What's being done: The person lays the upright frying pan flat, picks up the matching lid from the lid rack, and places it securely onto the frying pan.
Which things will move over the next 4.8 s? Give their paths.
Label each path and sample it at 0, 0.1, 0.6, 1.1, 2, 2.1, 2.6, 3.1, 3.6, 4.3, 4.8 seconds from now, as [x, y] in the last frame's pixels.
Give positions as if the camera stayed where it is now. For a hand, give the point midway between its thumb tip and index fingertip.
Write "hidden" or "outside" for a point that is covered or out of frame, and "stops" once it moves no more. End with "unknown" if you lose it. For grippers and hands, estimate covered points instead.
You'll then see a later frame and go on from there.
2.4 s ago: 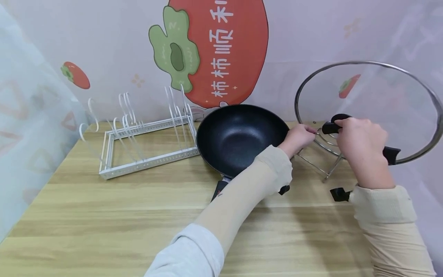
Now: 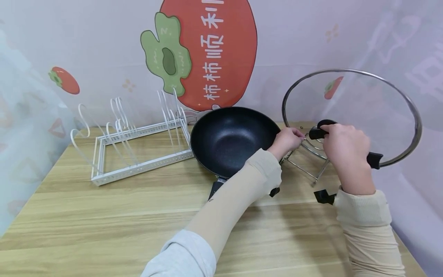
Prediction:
right hand: [329, 129] [329, 129] [328, 131] [328, 130] [326, 131] [326, 131] [327, 132] [326, 133] [327, 134] [321, 137] [322, 136]

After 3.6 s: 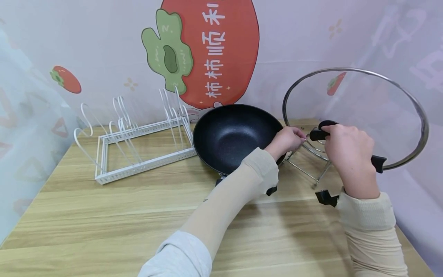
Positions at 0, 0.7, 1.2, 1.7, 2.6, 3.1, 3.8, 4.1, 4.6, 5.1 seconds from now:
glass pan lid with black knob: [355, 120] [355, 120] [356, 121] [356, 120] [358, 117] [357, 114] [360, 110] [363, 108] [366, 103] [369, 98]
right hand: [331, 131] [325, 134] [325, 133] [327, 132] [327, 129] [327, 127] [331, 122] [335, 121] [341, 119] [345, 114]

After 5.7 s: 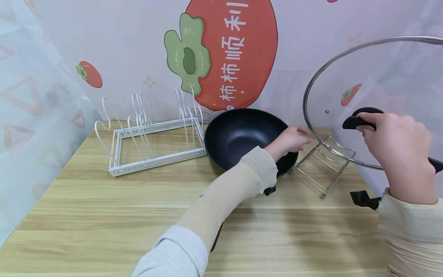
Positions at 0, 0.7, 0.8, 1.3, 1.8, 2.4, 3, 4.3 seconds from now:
glass pan lid with black knob: [390, 105] [389, 96] [390, 95] [392, 82] [387, 78] [383, 77] [376, 78] [363, 81]
left hand: [312, 137] [307, 132] [306, 131] [304, 125] [300, 119] [295, 116] [288, 113] [276, 114]
right hand: [364, 121] [363, 115] [363, 114] [366, 106] [360, 103] [353, 102] [347, 103] [336, 106]

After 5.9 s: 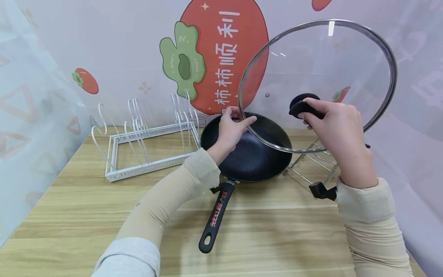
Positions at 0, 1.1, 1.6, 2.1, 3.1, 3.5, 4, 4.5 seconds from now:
glass pan lid with black knob: [317, 87] [302, 92] [297, 93] [291, 95] [281, 99] [278, 102] [276, 104] [272, 106]
left hand: [249, 113] [241, 117] [237, 116] [234, 118] [229, 122] [228, 126] [226, 130] [223, 133]
right hand: [304, 106] [294, 107] [290, 107] [287, 107] [279, 107] [279, 107] [278, 107] [274, 106]

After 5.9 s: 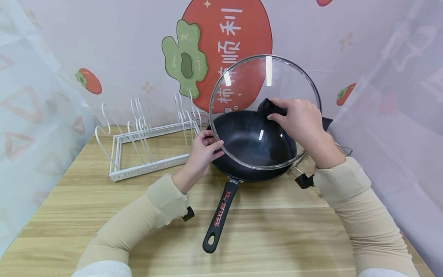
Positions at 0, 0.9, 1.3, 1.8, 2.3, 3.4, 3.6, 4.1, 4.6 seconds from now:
glass pan lid with black knob: [266, 112] [260, 116] [259, 116] [258, 119] [256, 122] [251, 129] [251, 130] [250, 134] [249, 136]
left hand: [220, 138] [215, 140] [214, 137] [214, 140] [213, 142] [210, 145] [210, 147] stops
right hand: [270, 106] [264, 108] [263, 107] [262, 108] [260, 109] [256, 114] [255, 116] [254, 118] [254, 121]

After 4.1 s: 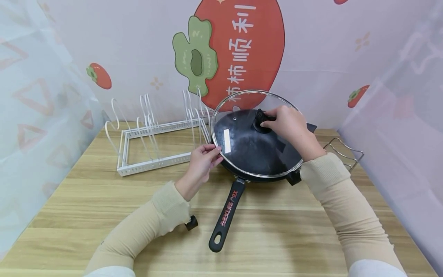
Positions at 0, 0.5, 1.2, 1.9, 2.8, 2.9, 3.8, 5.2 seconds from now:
glass pan lid with black knob: [260, 134] [258, 136] [258, 139] [257, 142] stops
right hand: [264, 118] [263, 121] [262, 124] [261, 126] stops

